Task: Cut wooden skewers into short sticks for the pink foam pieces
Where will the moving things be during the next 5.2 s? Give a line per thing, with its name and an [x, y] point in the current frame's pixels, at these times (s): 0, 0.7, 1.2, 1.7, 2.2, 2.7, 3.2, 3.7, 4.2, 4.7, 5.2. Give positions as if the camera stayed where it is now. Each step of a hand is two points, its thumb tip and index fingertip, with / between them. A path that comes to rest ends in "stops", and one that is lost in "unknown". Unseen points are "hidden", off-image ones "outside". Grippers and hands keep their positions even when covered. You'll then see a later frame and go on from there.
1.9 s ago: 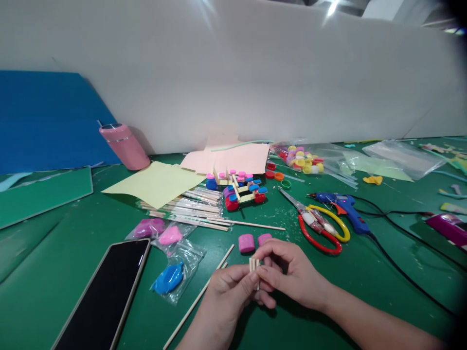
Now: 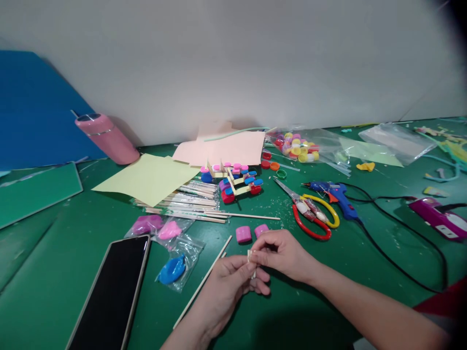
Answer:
pair of short wooden sticks: [250, 261] [245, 253] [243, 251] [246, 260] [248, 258] [248, 257] [247, 261] [243, 260] [245, 261] stops
short wooden stick: [255, 269] [252, 253] [249, 249] [253, 261] [254, 263] [253, 266] [252, 270] [248, 260] [249, 262] stops
left hand: [257, 260]/[267, 272] [253, 256]/[262, 267] [253, 254]/[260, 262] [249, 255]/[260, 270] [255, 259]/[264, 273] [255, 259]/[265, 279] [254, 260]/[263, 274] [250, 257]/[256, 262] [251, 258]/[259, 257] stops
right hand: [250, 256]/[251, 260] [248, 254]/[248, 251] [247, 250]/[249, 255] [249, 250]/[254, 257] [248, 251]/[254, 258] [249, 254]/[253, 261] [248, 253]/[248, 261] [245, 292]/[237, 241] [246, 284]/[237, 245] [245, 291]/[238, 240] [245, 285]/[238, 248]

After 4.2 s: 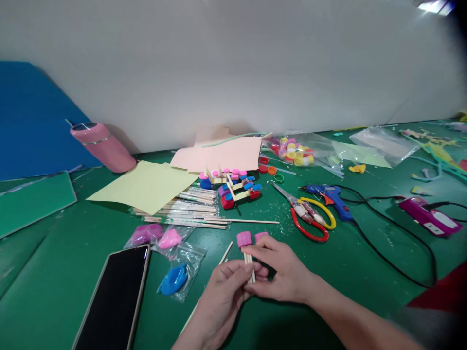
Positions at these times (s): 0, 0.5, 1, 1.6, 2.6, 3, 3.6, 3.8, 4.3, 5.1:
pair of short wooden sticks: [248, 266] [248, 266] [250, 268] [249, 267] [248, 267] [246, 268] [228, 255] [228, 255] [250, 267] [263, 264]
left hand: [254, 264]/[262, 262] [253, 263]/[259, 266] [254, 262]/[261, 264] [256, 263]/[262, 263] [254, 263]/[261, 270] [251, 261]/[256, 266] [235, 249]/[239, 251] [233, 248]/[237, 250] [262, 271]/[273, 287] [222, 255]/[220, 264]
right hand: [250, 290]/[240, 251] [250, 297]/[240, 246] [249, 291]/[241, 254] [251, 286]/[238, 255] [261, 264]/[249, 256] [253, 292]/[241, 251] [263, 289]/[250, 259] [261, 290]/[245, 264] [251, 268]/[251, 275] [262, 246]/[266, 256]

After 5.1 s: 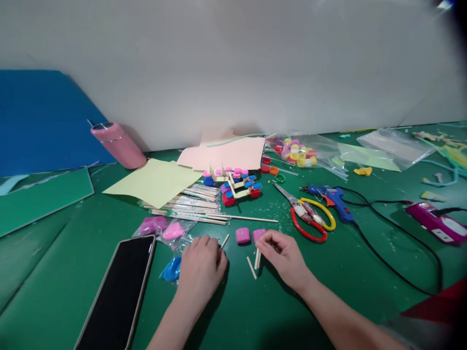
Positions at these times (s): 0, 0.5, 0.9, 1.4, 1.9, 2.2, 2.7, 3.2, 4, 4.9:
short wooden stick: hidden hidden hidden [254, 252] [255, 253] [255, 253] [256, 257] [254, 256] [253, 256] [241, 262]
left hand: [221, 249]/[219, 257] [213, 259]/[213, 267] [214, 255]/[213, 267] [257, 257]/[256, 270] [261, 257]/[257, 271] [261, 257]/[257, 271] [261, 259]/[259, 271] [259, 259]/[256, 273] [258, 259]/[255, 273] [241, 265]/[239, 278]
right hand: [258, 242]/[261, 252] [259, 244]/[263, 253] [260, 243]/[265, 254] [256, 244]/[263, 256] [256, 246]/[261, 255] [255, 248]/[260, 256] [258, 246]/[259, 258] [258, 255]/[257, 262] [254, 257]/[254, 261] [258, 244]/[263, 251]

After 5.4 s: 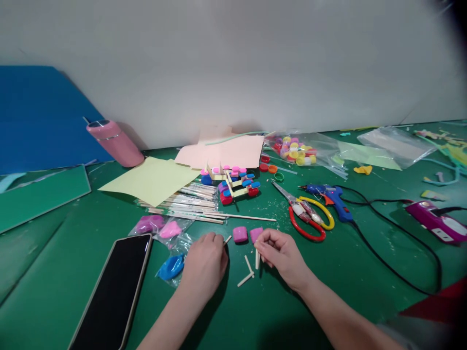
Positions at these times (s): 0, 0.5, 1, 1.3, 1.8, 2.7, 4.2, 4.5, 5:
long wooden skewer: [227, 240] [231, 285] [246, 254] [246, 251] [245, 252] [236, 290] [238, 292] [240, 290] [239, 294]
left hand: [221, 246]/[222, 253] [250, 247]/[249, 254] [253, 253]/[256, 265] [253, 256]/[255, 264] [253, 255]/[253, 267] [252, 255]/[251, 268] [256, 256]/[254, 269] [254, 254]/[258, 269] [254, 257]/[261, 266]

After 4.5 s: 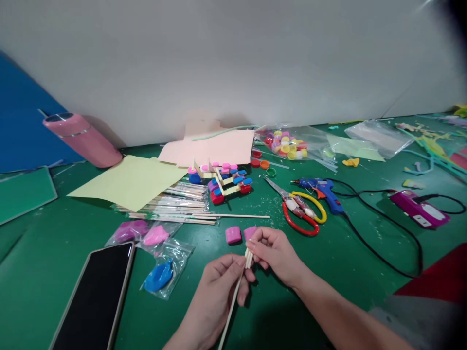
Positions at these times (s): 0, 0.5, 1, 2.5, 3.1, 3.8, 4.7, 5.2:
long wooden skewer: [233, 300] [233, 305] [232, 308] [232, 308] [231, 309] [231, 309] [224, 285] [223, 272]
pair of short wooden sticks: [250, 258] [253, 253] [252, 253] [252, 253] [251, 253] [252, 252] [263, 254] [256, 257]
left hand: [248, 257]/[253, 272] [248, 260]/[256, 268] [248, 260]/[256, 271] [247, 262]/[255, 269] [251, 264]/[255, 274] [250, 260]/[255, 271] [238, 251]/[244, 254] [229, 248]/[237, 246]
right hand: [245, 243]/[253, 250] [249, 238]/[255, 246] [248, 238]/[255, 246] [249, 239]/[255, 246] [248, 239]/[255, 246] [249, 239]/[255, 245] [256, 236]/[264, 243] [259, 251]/[260, 258]

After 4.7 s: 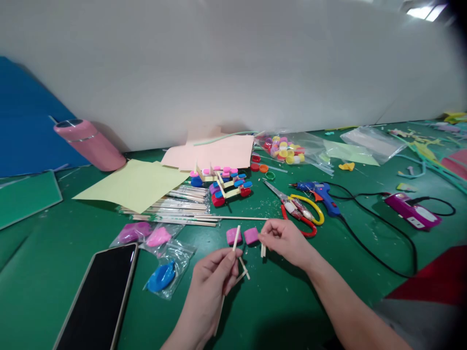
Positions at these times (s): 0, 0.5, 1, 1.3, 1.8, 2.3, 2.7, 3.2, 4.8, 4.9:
red and yellow scissors: [294, 209] [294, 209] [294, 209] [294, 208] [297, 257] [276, 277] [273, 277] [272, 279] [273, 286] [273, 287]
long wooden skewer: [226, 284] [225, 271] [216, 253] [218, 254] [218, 251] [221, 253] [228, 259] [230, 259] hidden [234, 267]
pair of short wooden sticks: [263, 248] [257, 253] [252, 270] stops
left hand: [239, 251]/[245, 254] [231, 248]/[238, 245] [223, 247]/[230, 247] [221, 248]/[229, 245] [220, 253]/[227, 254] [223, 260]/[232, 255] [229, 263]/[237, 272] [226, 267]/[237, 268] unknown
right hand: [257, 237]/[264, 244] [259, 252]/[261, 259] [304, 217]/[300, 202] [303, 221]/[301, 205] [293, 266]/[290, 241] [282, 315]/[276, 256] [275, 313]/[270, 254] [278, 292]/[272, 269] [268, 304]/[266, 276] [270, 303]/[268, 277]

